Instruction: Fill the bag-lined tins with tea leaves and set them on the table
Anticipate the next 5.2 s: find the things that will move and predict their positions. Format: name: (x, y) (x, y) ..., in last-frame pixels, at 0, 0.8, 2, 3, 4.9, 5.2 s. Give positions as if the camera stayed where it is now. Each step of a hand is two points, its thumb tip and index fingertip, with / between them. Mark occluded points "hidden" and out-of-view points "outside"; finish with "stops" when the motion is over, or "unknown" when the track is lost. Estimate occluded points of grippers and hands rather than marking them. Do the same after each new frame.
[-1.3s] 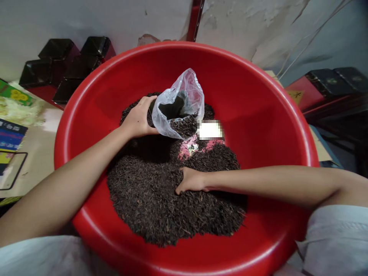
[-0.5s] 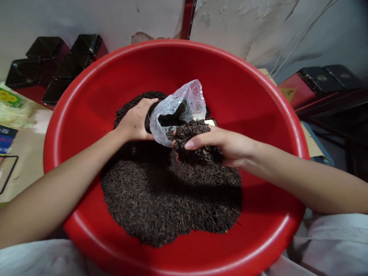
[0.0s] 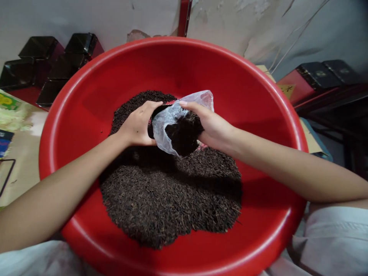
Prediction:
red tin lined with a clear plastic bag: (168, 125) (163, 110) (181, 132) hidden hidden hidden
loose dark tea leaves: (185, 133) (170, 200) stops
left hand: (162, 139)/(166, 105) (156, 129)/(150, 97) (168, 146)/(175, 114) unknown
right hand: (178, 103)/(171, 108) (175, 138)/(186, 148) (199, 94)/(197, 101) (179, 154)/(189, 152) (219, 121)/(209, 107) (154, 126)/(138, 117)

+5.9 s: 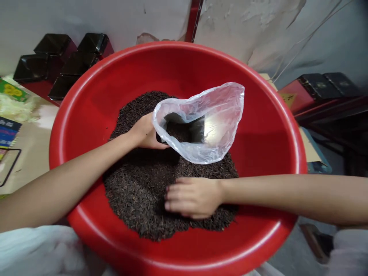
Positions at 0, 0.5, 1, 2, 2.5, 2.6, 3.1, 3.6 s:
red tin lined with a clear plastic bag: hidden (171, 108) (169, 105) (176, 123) (179, 132) (175, 132) (176, 128) (176, 123)
loose dark tea leaves: (152, 188) (152, 188) (162, 198) (185, 190) (207, 194) (210, 165) (194, 139) (155, 182)
right hand: (178, 210)/(161, 189) (145, 169)/(156, 148) (160, 216)/(145, 181) (180, 209)/(170, 191) (206, 217)/(182, 186) (195, 161)/(184, 159) (200, 119)/(182, 117) (171, 235)/(165, 220)

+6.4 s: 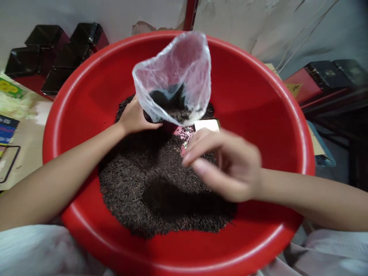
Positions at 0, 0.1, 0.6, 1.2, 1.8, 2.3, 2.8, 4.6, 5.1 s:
red tin lined with a clear plastic bag: (167, 101) (163, 93) (164, 95) (160, 95) (161, 95) (161, 93) (161, 94) hidden (171, 102)
loose dark tea leaves: (161, 182) (161, 182) (161, 182) (161, 182) (168, 176) (169, 181) (172, 178) (168, 182) (168, 182)
left hand: (160, 123)/(157, 94) (159, 120)/(151, 92) stops
right hand: (182, 163)/(177, 165) (165, 187)/(160, 176) (162, 168)/(159, 148) (119, 219)/(95, 181) (174, 189)/(165, 178) (171, 166)/(169, 140) (176, 196)/(171, 173) (171, 117)/(169, 112) (185, 161)/(193, 142)

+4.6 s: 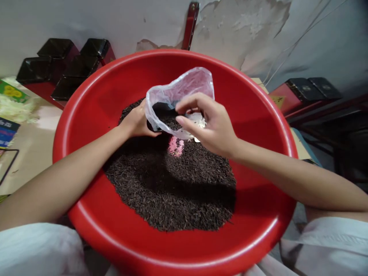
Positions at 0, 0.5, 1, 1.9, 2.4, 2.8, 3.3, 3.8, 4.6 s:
red tin lined with a clear plastic bag: hidden (173, 109) (170, 106) (170, 105) stops
loose dark tea leaves: (171, 184) (171, 184) (181, 181) (175, 199) (165, 180) (165, 180) (165, 180) (165, 180) (182, 188)
right hand: (177, 122)/(174, 118) (185, 165)/(191, 147) (201, 190)/(194, 166) (177, 206)/(177, 204) (187, 164)/(196, 158) unknown

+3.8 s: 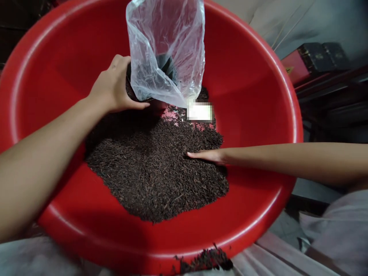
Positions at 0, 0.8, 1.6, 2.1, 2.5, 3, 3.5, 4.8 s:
red tin lined with a clear plastic bag: (158, 74) (158, 73) (162, 92) (168, 107) (167, 111) (155, 75) (158, 72) (157, 102)
loose dark tea leaves: (158, 167) (178, 174) (181, 161) (202, 150) (193, 116) (157, 172) (157, 172) (184, 118)
left hand: (150, 109)/(138, 61) (149, 107)/(138, 61) (147, 113)/(146, 72) (151, 123)/(155, 80) (152, 124)/(159, 83) (144, 104)/(133, 61) (146, 104)/(134, 61) (147, 112)/(150, 79)
right hand: (185, 153)/(184, 167) (166, 163)/(167, 165) (164, 170)/(160, 163) (191, 153)/(181, 152) (189, 80)/(175, 89) (167, 156)/(163, 152) (145, 150)/(144, 127) (167, 98)/(158, 99)

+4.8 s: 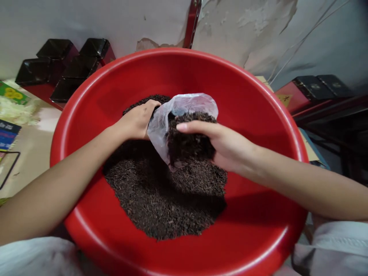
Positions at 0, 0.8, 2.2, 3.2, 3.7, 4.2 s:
red tin lined with a clear plastic bag: (168, 125) (166, 111) (187, 123) (178, 131) stops
loose dark tea leaves: (190, 140) (168, 187) (168, 187) (168, 187) (126, 108) (193, 79)
left hand: (159, 133)/(163, 108) (157, 123)/(148, 99) (145, 135)/(129, 120) unknown
right hand: (175, 129)/(169, 128) (191, 132)/(198, 98) (182, 138)/(194, 106) (181, 150)/(182, 113) (182, 149)/(182, 112) (181, 147)/(181, 113)

